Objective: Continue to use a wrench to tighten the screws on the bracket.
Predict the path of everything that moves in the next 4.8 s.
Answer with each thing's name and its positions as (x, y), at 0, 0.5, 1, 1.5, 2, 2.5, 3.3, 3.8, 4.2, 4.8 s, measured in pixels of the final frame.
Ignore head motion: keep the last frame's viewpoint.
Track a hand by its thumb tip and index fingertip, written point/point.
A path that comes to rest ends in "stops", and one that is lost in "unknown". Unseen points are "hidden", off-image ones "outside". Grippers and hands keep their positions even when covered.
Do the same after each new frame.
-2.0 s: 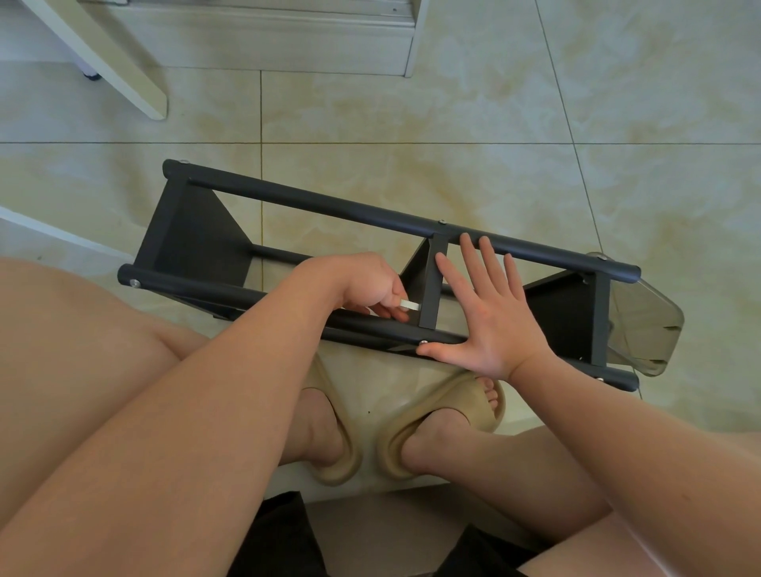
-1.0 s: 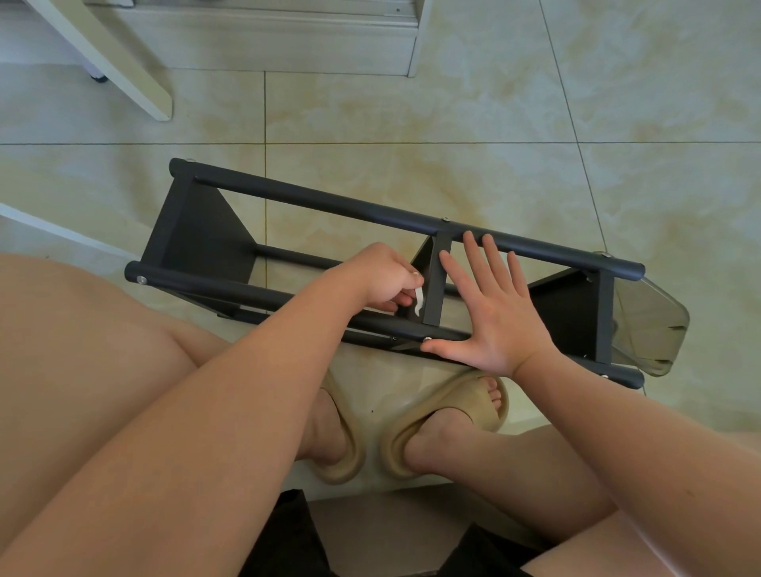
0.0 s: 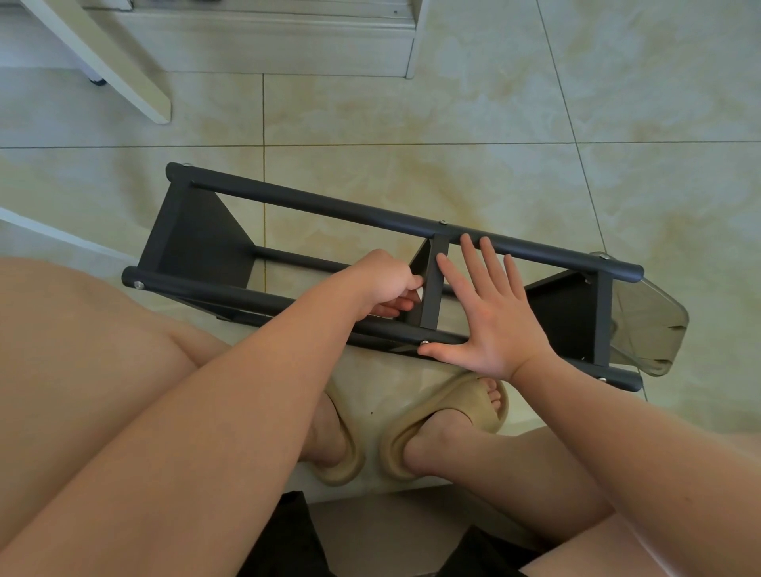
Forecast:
small silver wrench: (419, 292) (414, 295) (412, 302) (410, 309) (409, 304) (411, 294) (419, 290) (416, 293) (413, 297) (411, 305)
left hand: (418, 277)/(418, 287) (407, 283)/(411, 290) (397, 292)/(407, 301) (397, 307)/(408, 319) (395, 300)/(404, 300) (416, 279)/(415, 278) (418, 274)/(418, 284) (410, 280)/(416, 290) (405, 284)/(414, 296) (399, 297)/(408, 309)

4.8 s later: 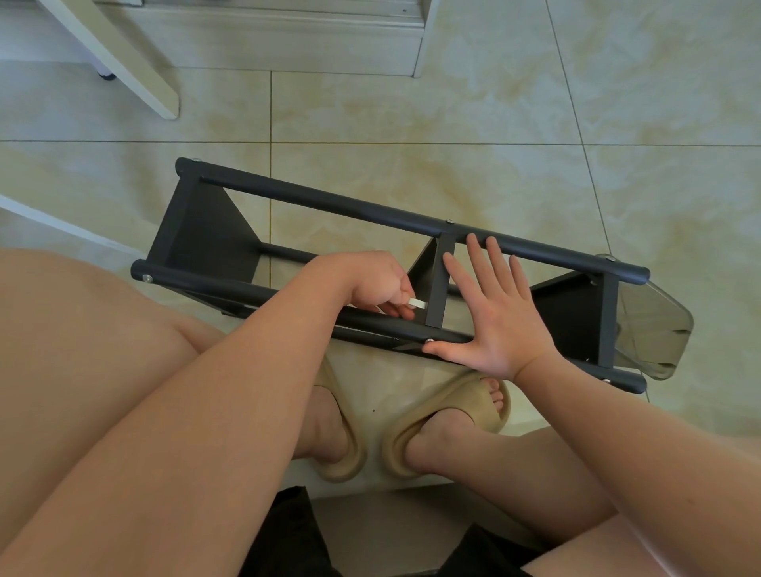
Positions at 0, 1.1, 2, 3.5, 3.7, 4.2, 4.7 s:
left hand: (405, 296)/(413, 308) (397, 300)/(399, 301) (424, 272)/(424, 272) (415, 282)/(419, 291) (412, 284)/(416, 292) (401, 303)/(412, 311) (402, 309)/(408, 314)

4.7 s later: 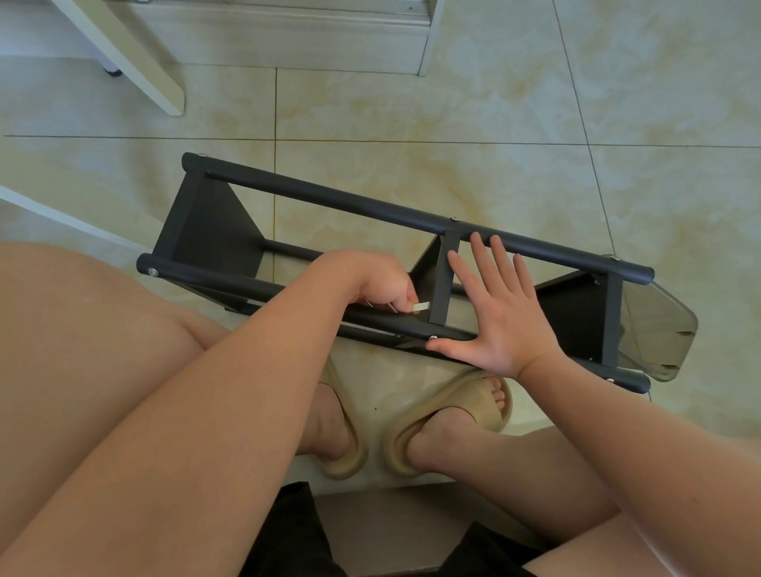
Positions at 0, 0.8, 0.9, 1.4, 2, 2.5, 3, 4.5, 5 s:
small silver wrench: (420, 307) (425, 274) (426, 277) (429, 282) (425, 290) (421, 296) (418, 305) (414, 150) (398, 205)
black three-tier shelf rack: (441, 283) (442, 282) (442, 281) (440, 283) (441, 283) (440, 282) (441, 283) (429, 228) (423, 186)
left hand: (405, 307)/(411, 312) (427, 255)/(422, 258) (428, 257)/(425, 259) (429, 267)/(429, 273) (421, 277)/(425, 286) (410, 288)/(418, 297) (406, 302)/(412, 315) (389, 146)/(388, 159) (378, 202)/(379, 203)
right hand: (424, 337)/(451, 250) (426, 333)/(452, 249) (425, 333)/(451, 249) (424, 336)/(452, 251) (424, 337)/(451, 251) (425, 338)/(452, 251) (425, 338)/(451, 251) (477, 186)/(490, 188) (451, 244)/(453, 240)

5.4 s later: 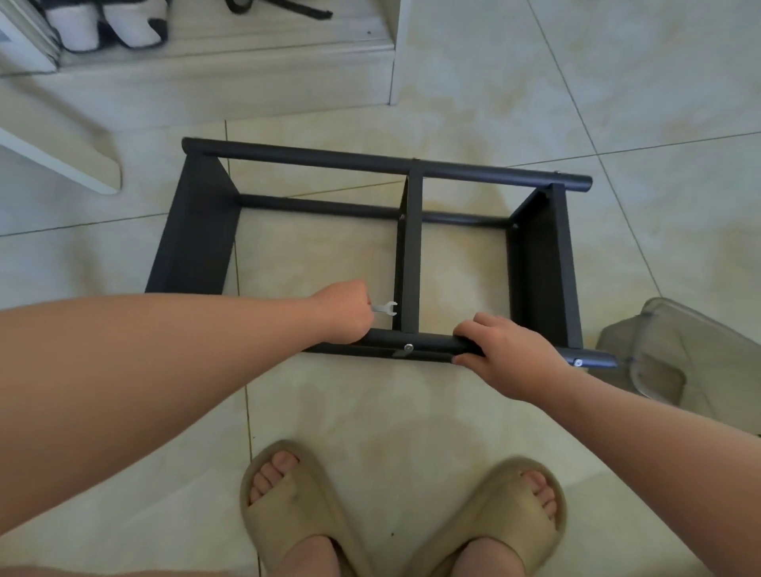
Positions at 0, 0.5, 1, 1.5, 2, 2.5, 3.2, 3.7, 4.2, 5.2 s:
small silver wrench: (382, 308) (375, 315) (393, 298) (394, 283) (393, 283) (394, 290) (391, 302) (389, 308) (386, 316) (393, 288)
black three-tier shelf rack: (409, 262) (401, 248) stops
left hand: (361, 306)/(359, 310) (365, 310)/(369, 313) (391, 289)/(394, 294) (399, 277)/(399, 281) (393, 272)/(395, 279) (395, 282)/(394, 287) (386, 295)/(390, 300) (379, 303)/(384, 307) (376, 323)/(379, 327) (395, 281)/(393, 281)
right hand: (450, 356)/(451, 335) (388, 345)/(410, 258) (388, 341)/(405, 262) (388, 342)/(406, 263) (387, 341)/(405, 263) (387, 342)/(405, 264) (389, 341)/(405, 265) (389, 342)/(401, 272) stops

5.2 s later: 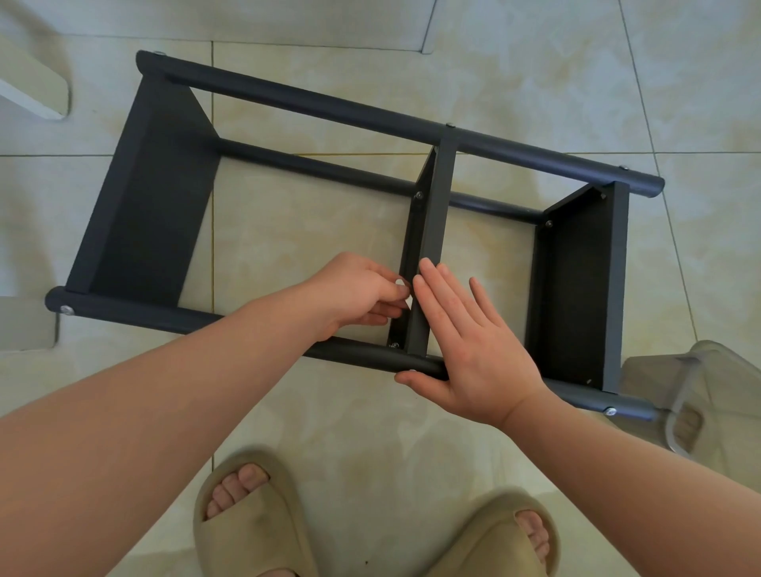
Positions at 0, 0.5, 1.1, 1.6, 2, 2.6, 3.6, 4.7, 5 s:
small silver wrench: (405, 295) (405, 299) (403, 312) (399, 318) (397, 322) (395, 332) (405, 304) (405, 311) (403, 313)
left hand: (410, 288)/(407, 286) (408, 288)/(403, 292) (400, 300)/(402, 306) (390, 311)/(395, 317) (385, 317)/(391, 324) (380, 337)/(385, 345) (409, 300)/(407, 297) (399, 304)/(403, 307) (392, 306)/(401, 308)

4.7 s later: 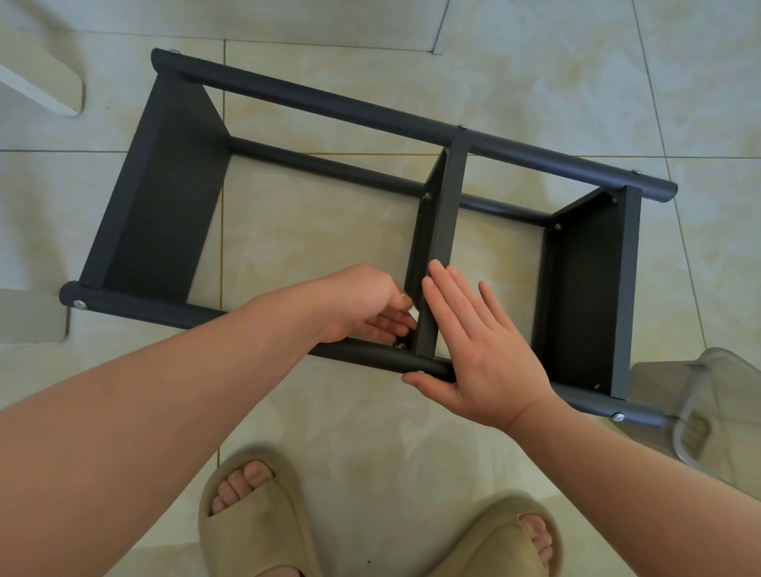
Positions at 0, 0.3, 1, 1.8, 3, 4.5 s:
small silver wrench: (413, 312) (411, 314) (405, 329) (411, 322) (412, 314) (403, 334)
left hand: (407, 305)/(411, 308) (400, 307)/(409, 309) (390, 332)/(402, 337) (416, 307)/(420, 309) (406, 303)/(410, 309) (390, 336)/(395, 346)

